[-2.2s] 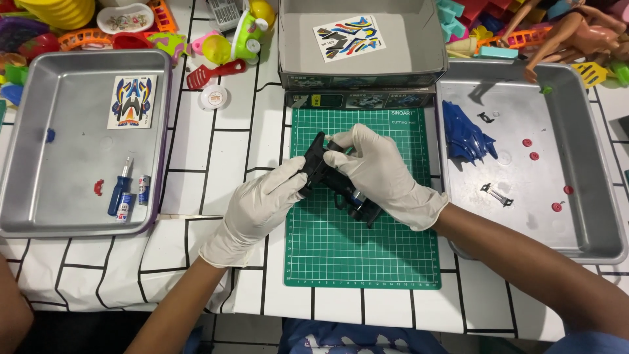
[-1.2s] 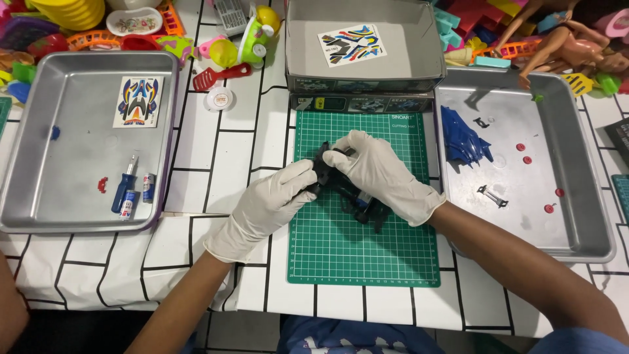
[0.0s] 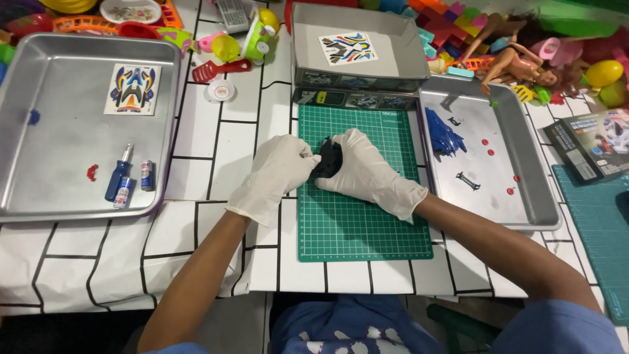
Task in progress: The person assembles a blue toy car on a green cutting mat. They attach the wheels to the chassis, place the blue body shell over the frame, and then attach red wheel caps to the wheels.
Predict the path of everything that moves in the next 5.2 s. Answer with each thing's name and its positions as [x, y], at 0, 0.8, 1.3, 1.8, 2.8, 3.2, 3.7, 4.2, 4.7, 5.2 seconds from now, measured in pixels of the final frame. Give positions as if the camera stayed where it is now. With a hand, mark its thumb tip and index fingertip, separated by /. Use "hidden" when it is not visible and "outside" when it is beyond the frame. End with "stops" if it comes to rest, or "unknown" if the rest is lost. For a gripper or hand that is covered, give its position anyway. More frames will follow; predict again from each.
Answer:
black toy car chassis: [328, 159] [348, 180] [348, 180] [348, 180] [348, 180] [348, 180] [348, 180] [348, 180] [353, 184] [375, 153]
blue car body shell: [443, 135] [443, 135] [442, 133] [452, 129] [461, 124] [481, 113] [347, 173] [351, 175] [354, 176] [366, 159]
left hand: [316, 161]/[311, 170] [305, 173]/[299, 185] [305, 173]/[303, 171] [310, 175]/[306, 176] [316, 179]/[308, 162] [314, 178]/[313, 150] [307, 177]/[318, 149] [313, 177]/[315, 151] [350, 195]/[351, 151] [373, 179]/[347, 152]
right hand: [310, 180]/[327, 168] [462, 128]/[467, 118] [439, 155]/[453, 137] [449, 156]/[463, 129] [463, 149]/[491, 103] [498, 141]/[515, 105] [369, 192]/[362, 160] [380, 196]/[373, 165] [391, 184]/[400, 182] [383, 160]/[394, 133]

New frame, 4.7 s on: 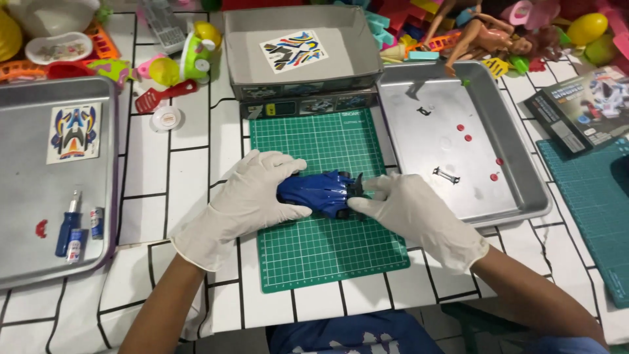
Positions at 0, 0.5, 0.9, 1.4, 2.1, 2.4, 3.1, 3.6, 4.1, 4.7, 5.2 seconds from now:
black toy car chassis: [319, 197] [334, 164] [327, 173] [316, 201] [310, 190] [309, 187] [308, 190] [314, 189] [289, 156] [313, 185] [307, 193]
blue car body shell: [314, 192] [321, 175] [324, 183] [313, 211] [308, 202] [305, 201] [310, 200] [312, 202] [287, 171] [317, 195] [312, 200]
left hand: [311, 215]/[307, 166] [331, 196]/[298, 172] [334, 202]/[320, 166] [328, 213]/[321, 189] [329, 203]/[308, 175] [327, 203]/[305, 172] [335, 203]/[316, 174] [329, 207]/[311, 181] [302, 183]/[278, 155] [319, 182]/[314, 179] [304, 169]/[296, 196]
right hand: [352, 198]/[365, 191] [332, 178]/[341, 145] [325, 186]/[327, 153] [327, 199]/[316, 184] [346, 210]/[350, 185] [329, 194]/[332, 184] [339, 183]/[339, 187] [341, 183]/[340, 185] [428, 129]/[364, 138] [326, 196]/[338, 182] [280, 231]/[303, 171]

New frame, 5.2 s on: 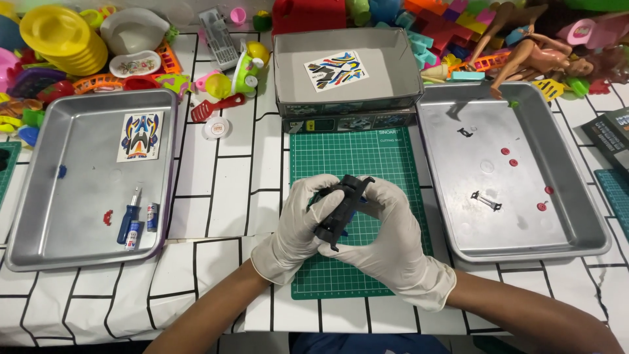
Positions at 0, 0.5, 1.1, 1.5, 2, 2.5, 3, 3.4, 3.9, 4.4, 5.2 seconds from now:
black toy car chassis: [343, 209] [339, 206] [338, 207] [340, 206] [337, 204] [337, 206] [335, 203] [333, 201] [332, 198] [333, 198] [331, 208]
blue car body shell: [349, 218] [343, 218] [344, 219] [346, 216] [343, 213] [343, 215] [338, 214] [342, 211] [337, 208] [338, 209] [337, 220]
left hand: [345, 189]/[334, 213] [342, 189]/[348, 204] [338, 189]/[349, 195] [341, 187]/[350, 202] [347, 235]/[347, 184] [358, 223]/[353, 188] [355, 204]/[347, 183] [354, 205]/[345, 178] [353, 216]/[343, 180] [349, 218]/[336, 177] [350, 220]/[336, 181]
right hand: [317, 245]/[342, 189] [327, 241]/[358, 189] [322, 237]/[342, 196] [327, 236]/[353, 190] [323, 231]/[343, 183] [326, 232]/[345, 186] [323, 233]/[346, 188] [325, 228]/[354, 186] [321, 229]/[347, 186] [320, 228]/[348, 185] [321, 238]/[345, 195]

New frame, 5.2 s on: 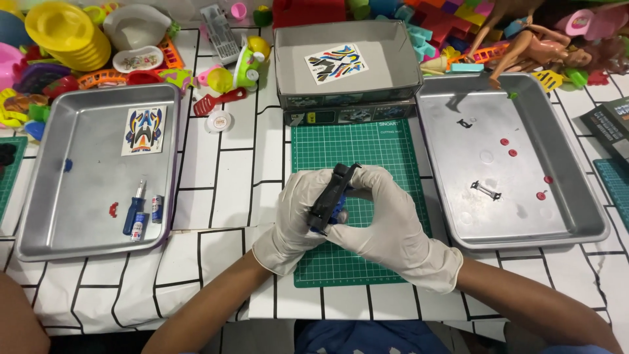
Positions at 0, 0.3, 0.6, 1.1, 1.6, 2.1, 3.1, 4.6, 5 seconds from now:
black toy car chassis: [332, 197] [332, 199] [332, 204] [329, 207] [330, 201] [311, 176] [344, 184] [329, 182] [335, 215]
blue car body shell: [338, 208] [339, 209] [339, 213] [338, 214] [338, 209] [318, 191] [349, 193] [331, 194] [339, 225]
left hand: [351, 208]/[337, 170] [351, 217]/[334, 172] [351, 228]/[336, 176] [339, 225]/[335, 181] [332, 227]/[337, 177] [340, 189]/[326, 162] [364, 199]/[351, 177] [334, 189]/[334, 174] [346, 212]/[342, 190]
right hand: [323, 225]/[346, 184] [324, 226]/[346, 184] [330, 230]/[348, 186] [328, 231]/[338, 187] [324, 226]/[337, 184] [417, 183]/[430, 161] [473, 122]/[470, 113] [370, 182]/[367, 192] [352, 222]/[339, 184]

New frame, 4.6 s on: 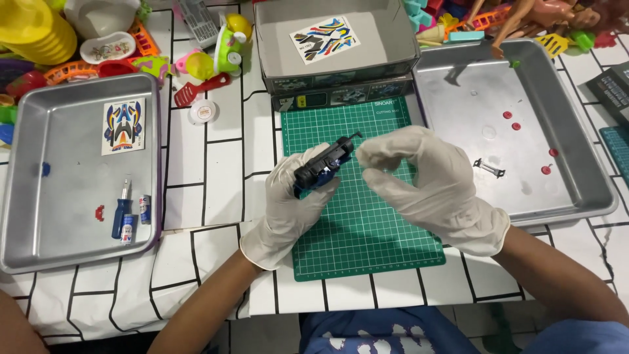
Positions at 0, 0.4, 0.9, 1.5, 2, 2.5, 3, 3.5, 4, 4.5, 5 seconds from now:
black toy car chassis: [324, 163] [332, 198] [319, 215] [339, 160] [338, 173] [337, 172] [337, 172] [352, 168] [352, 169] [356, 166] [345, 178]
blue car body shell: [326, 176] [337, 209] [326, 223] [336, 162] [345, 165] [338, 166] [338, 166] [348, 167] [349, 169] [348, 164] [335, 125]
left hand: [330, 171]/[329, 155] [344, 196]/[339, 172] [353, 216]/[342, 189] [340, 179]/[332, 154] [360, 173]/[353, 108] [334, 213]/[318, 137] [316, 211]/[312, 144] [360, 200]/[349, 141] [360, 198]/[347, 145] [357, 188]/[345, 144] [347, 156]/[329, 106]
right hand: [368, 163]/[366, 174] [350, 206]/[334, 166] [340, 226]/[323, 191] [479, 115]/[471, 71] [525, 118]/[509, 110] [532, 167]/[519, 161] [528, 159]/[507, 161] [403, 168]/[394, 155] [369, 165]/[368, 156] [402, 159]/[397, 162] [432, 146]/[427, 125]

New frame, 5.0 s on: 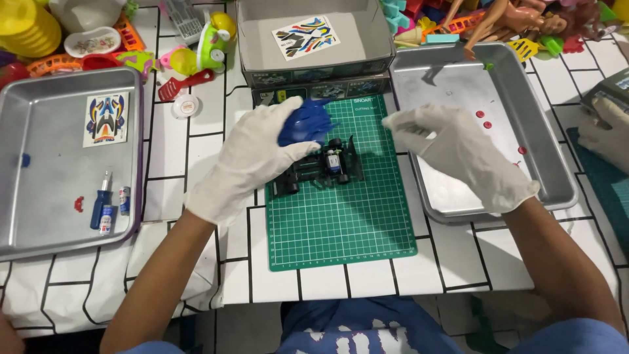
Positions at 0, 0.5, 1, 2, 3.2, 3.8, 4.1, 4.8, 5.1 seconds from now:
black toy car chassis: [314, 169] [314, 169] [314, 169] [314, 169] [302, 184] [301, 185] [301, 184] [314, 181] [314, 181]
blue car body shell: [305, 122] [327, 121] [317, 122] [317, 122] [317, 122] [317, 122] [317, 122] [322, 131] [324, 145]
long black bracket: [459, 157] [458, 157] [464, 145] [437, 167] hidden hidden hidden hidden hidden
left hand: [315, 152]/[299, 104] [320, 137]/[312, 116] [301, 221]/[276, 151] [297, 225]/[280, 160] [298, 217]/[280, 158] [298, 216]/[280, 158] [298, 217]/[281, 159] [296, 223]/[272, 153] [297, 222]/[272, 152]
right hand: [391, 141]/[387, 122] [466, 159]/[459, 152] [489, 142]/[463, 125] [443, 180]/[423, 154] [315, 189]/[300, 173] [314, 194]/[296, 168] [315, 197]/[299, 171] [347, 146]/[327, 110] [358, 158]/[331, 120]

